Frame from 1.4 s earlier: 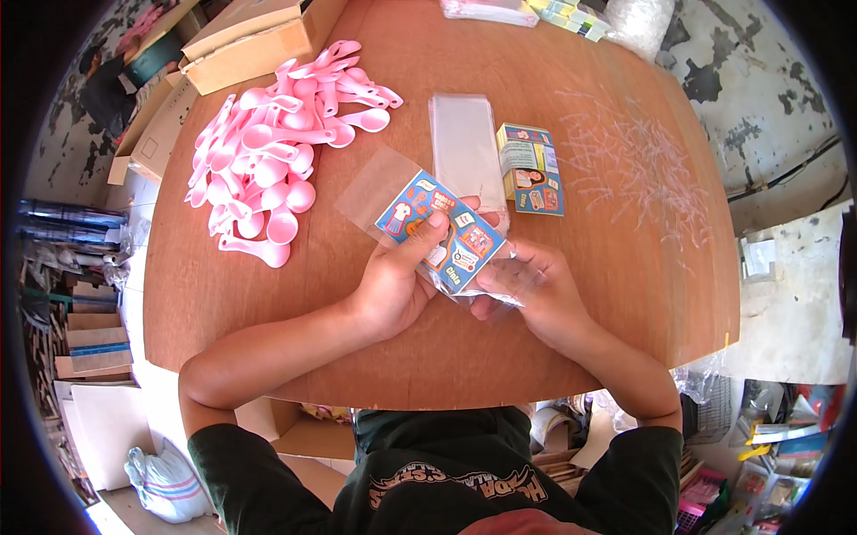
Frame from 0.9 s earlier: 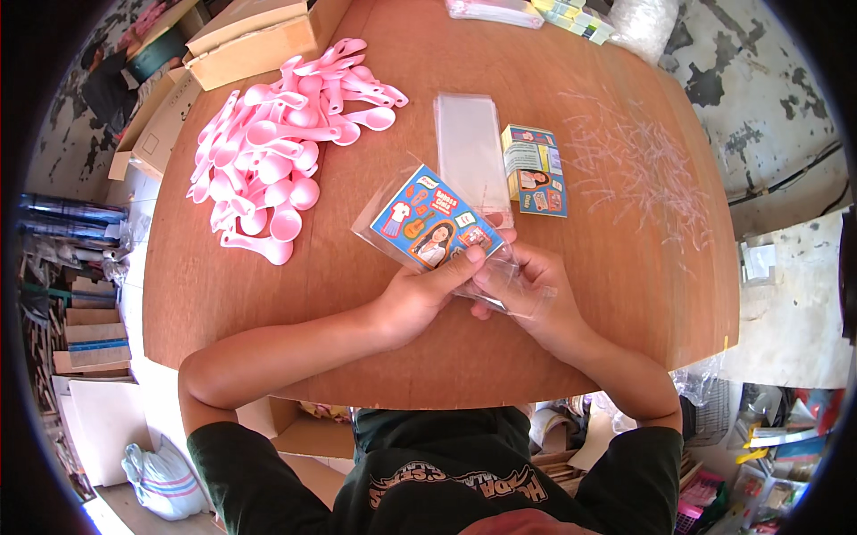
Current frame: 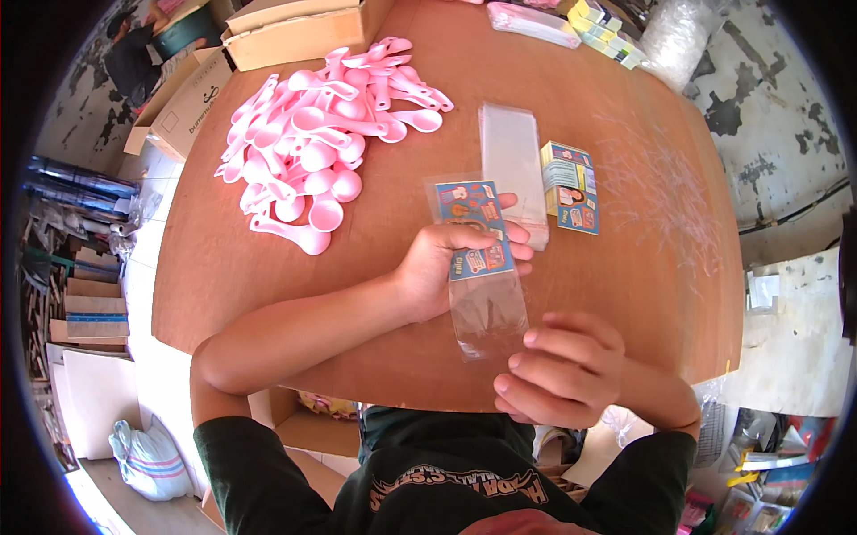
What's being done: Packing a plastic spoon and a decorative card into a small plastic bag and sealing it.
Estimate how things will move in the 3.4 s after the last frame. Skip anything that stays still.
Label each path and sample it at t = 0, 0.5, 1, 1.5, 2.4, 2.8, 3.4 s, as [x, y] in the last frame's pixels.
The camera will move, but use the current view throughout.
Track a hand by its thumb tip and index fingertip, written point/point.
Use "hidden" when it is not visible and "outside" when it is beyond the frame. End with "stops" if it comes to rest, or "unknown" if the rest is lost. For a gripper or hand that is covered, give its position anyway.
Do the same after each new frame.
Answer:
blue printed card: [474, 230] [481, 233] [476, 228] [429, 183] [425, 173] stops
small clear plastic bag: [478, 265] [481, 259] [477, 257] [441, 212] [441, 203] [442, 210] [440, 211]
pink plastic spoon: [424, 92] [412, 84] [441, 78] [502, 110] [476, 316] [492, 310] [522, 315]
left hand: [490, 235]/[512, 203] [498, 238]/[519, 212] [493, 225]/[516, 207] [438, 155]/[464, 151] [416, 132]/[448, 130] [420, 131]/[444, 137] [392, 124]/[438, 143]
right hand: [506, 362]/[506, 361] [423, 95]/[428, 84] [463, 86]/[465, 77] [544, 138]/[547, 123] [516, 288]/[501, 282] [534, 287]/[519, 276] [558, 352]/[562, 348]

